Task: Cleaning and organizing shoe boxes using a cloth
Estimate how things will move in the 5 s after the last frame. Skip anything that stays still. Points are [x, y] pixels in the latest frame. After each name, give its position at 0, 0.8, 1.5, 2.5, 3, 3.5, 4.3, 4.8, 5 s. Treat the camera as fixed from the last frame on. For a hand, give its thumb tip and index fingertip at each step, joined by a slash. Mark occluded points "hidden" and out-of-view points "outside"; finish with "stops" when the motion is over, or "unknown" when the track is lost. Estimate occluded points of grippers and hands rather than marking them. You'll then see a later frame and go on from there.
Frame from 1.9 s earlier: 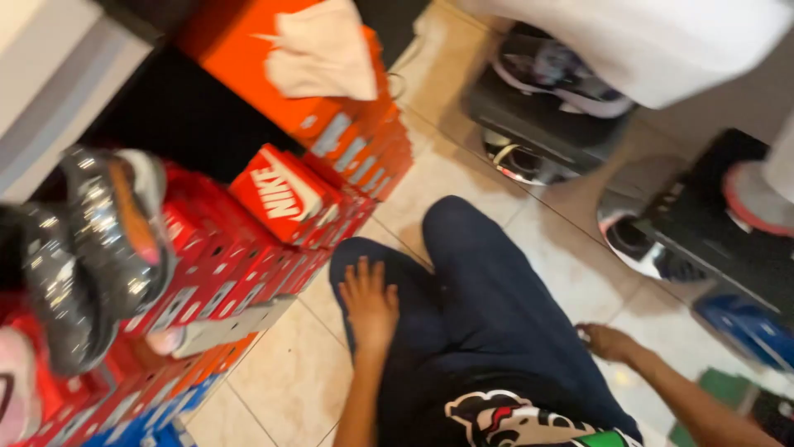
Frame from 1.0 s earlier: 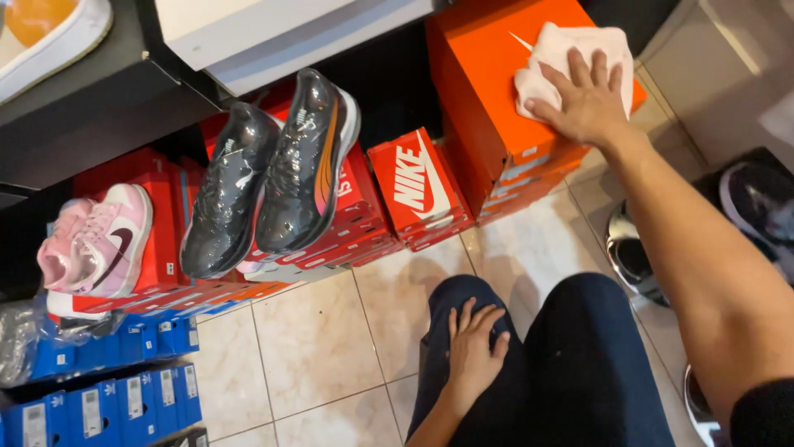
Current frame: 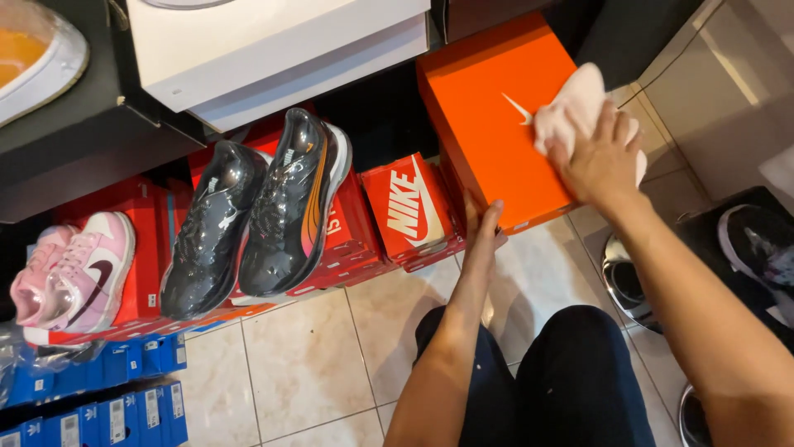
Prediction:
pale pink cloth: [578, 109] [496, 190] [572, 170] [606, 264] [608, 342] [459, 327] [512, 386] [473, 337] [500, 338]
orange Nike shoe box: [515, 122] [527, 171] [527, 162] [536, 289] [547, 362] [554, 356] [562, 375] [566, 362] [565, 361]
left hand: [501, 197]/[472, 190] [463, 238]/[444, 217] [473, 234]/[436, 236] [422, 284]/[412, 268] [438, 303]/[414, 289] [459, 335]/[416, 305] [481, 370]/[422, 308] [458, 360]/[404, 307] [454, 343]/[400, 306]
right hand: [551, 142]/[569, 108] [484, 226]/[479, 188] [537, 198]/[553, 164] [520, 259]/[535, 214] [552, 335]/[566, 296] [462, 326]/[448, 285] [505, 375]/[497, 330] [454, 331]/[459, 288] [480, 329]/[474, 295]

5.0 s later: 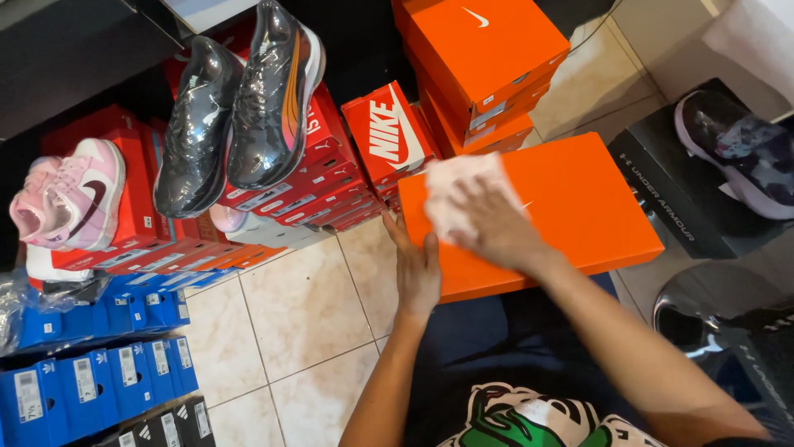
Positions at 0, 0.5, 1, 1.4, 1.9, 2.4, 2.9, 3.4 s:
pale pink cloth: [464, 192] [481, 198] [594, 175] [466, 387] [523, 363] [523, 363] [524, 241] [504, 175]
orange Nike shoe box: [528, 216] [524, 217] [517, 216] [516, 212] [512, 201] [566, 151] [615, 52] [640, 19]
left hand: [430, 230]/[379, 210] [411, 215]/[397, 222] [418, 214]/[404, 216] [411, 223]/[406, 210] [425, 265]/[410, 244] [511, 260]/[469, 237] [523, 327]/[519, 292] [520, 309]/[518, 287]
right hand: [460, 234]/[452, 203] [457, 230]/[472, 195] [540, 190]/[571, 164] [471, 362]/[451, 336] [509, 321]/[515, 280] [582, 261]/[593, 221] [692, 92]/[646, 77] [690, 9]/[649, 5]

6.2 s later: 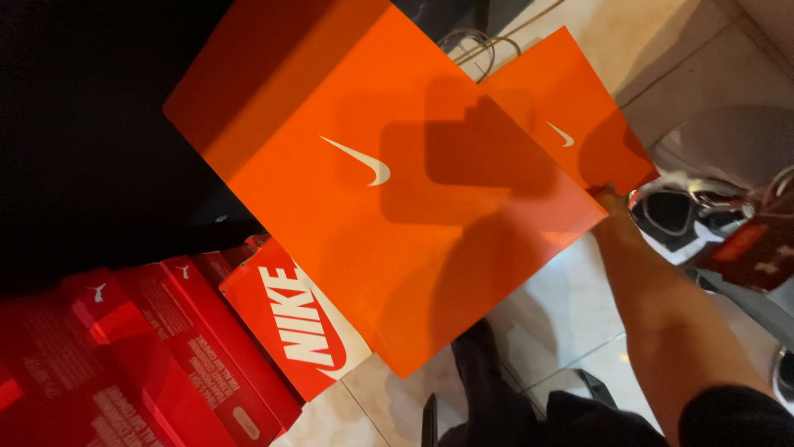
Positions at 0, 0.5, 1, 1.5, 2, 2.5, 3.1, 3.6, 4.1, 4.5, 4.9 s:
orange Nike shoe box: [573, 124] [589, 107] [581, 213] stops
orange Nike shoe box: [378, 174] [378, 174] [378, 174] [378, 174] [369, 212] [373, 304] outside outside outside outside outside
right hand: [617, 178]/[625, 187] [628, 182]/[627, 187] [588, 326]/[580, 306] outside outside outside outside outside outside outside outside

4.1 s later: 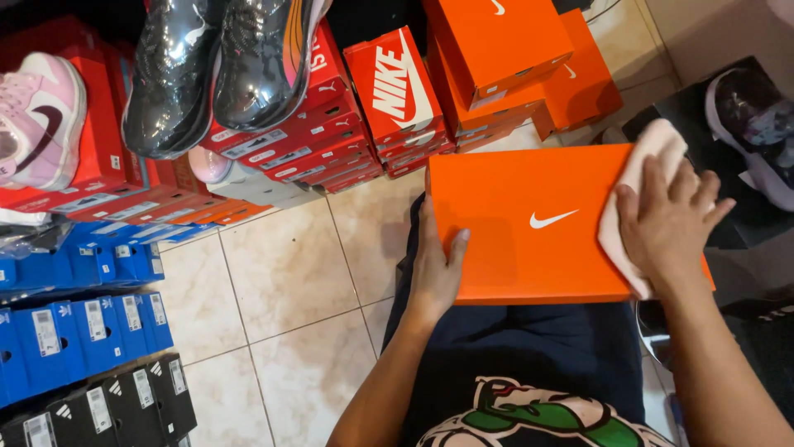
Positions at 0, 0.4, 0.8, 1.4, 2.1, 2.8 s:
pale pink cloth: [639, 199] [456, 220] [652, 198] [632, 211] [523, 409] [523, 409]
orange Nike shoe box: [564, 223] [568, 217] [571, 225] [570, 219] [535, 220] [503, 205]
left hand: [462, 234]/[429, 197] [459, 223]/[427, 196] [463, 217]/[432, 190] [445, 221]/[430, 201] [418, 228]/[388, 207] [471, 289]/[397, 273]
right hand: [602, 190]/[632, 156] [448, 220]/[449, 177] [606, 191]/[635, 155] [591, 203]/[599, 166] [540, 321]/[523, 309] [560, 276]/[525, 278]

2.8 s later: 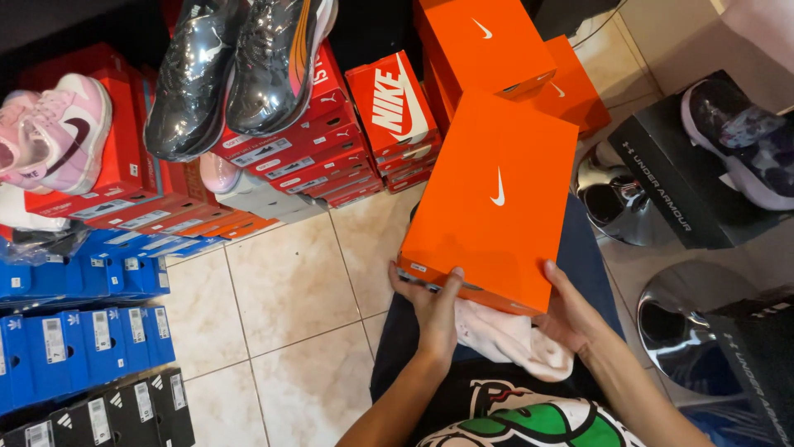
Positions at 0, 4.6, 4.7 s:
orange Nike shoe box: [494, 199] [551, 53] [551, 53]
right hand: [548, 261]/[518, 269] [534, 143]/[526, 157] [519, 150]/[509, 157]

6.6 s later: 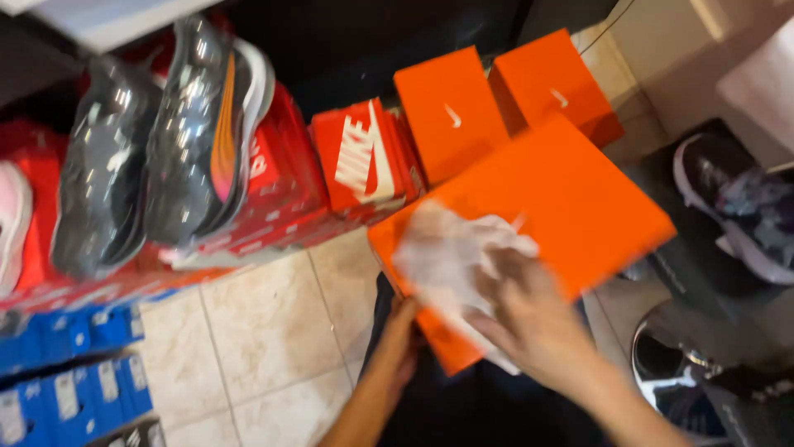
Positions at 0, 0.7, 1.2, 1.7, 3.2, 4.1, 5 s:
pale pink cloth: [457, 267] [475, 256] [633, 229] [441, 271] outside outside hidden
orange Nike shoe box: [527, 236] [538, 305] [532, 297] [541, 297] [504, 281] [539, 141] [610, 80]
left hand: [419, 298]/[422, 285] [430, 325]/[388, 277] [455, 323]/[405, 264] [453, 322]/[375, 269] [399, 276]/[388, 267] [508, 237]/[460, 205] [502, 251]/[500, 229]
right hand: [474, 328]/[494, 287] [476, 303]/[471, 260] [605, 269]/[615, 228] [444, 312]/[420, 274] [552, 404]/[541, 386] [617, 256]/[574, 247] [633, 123]/[611, 125]

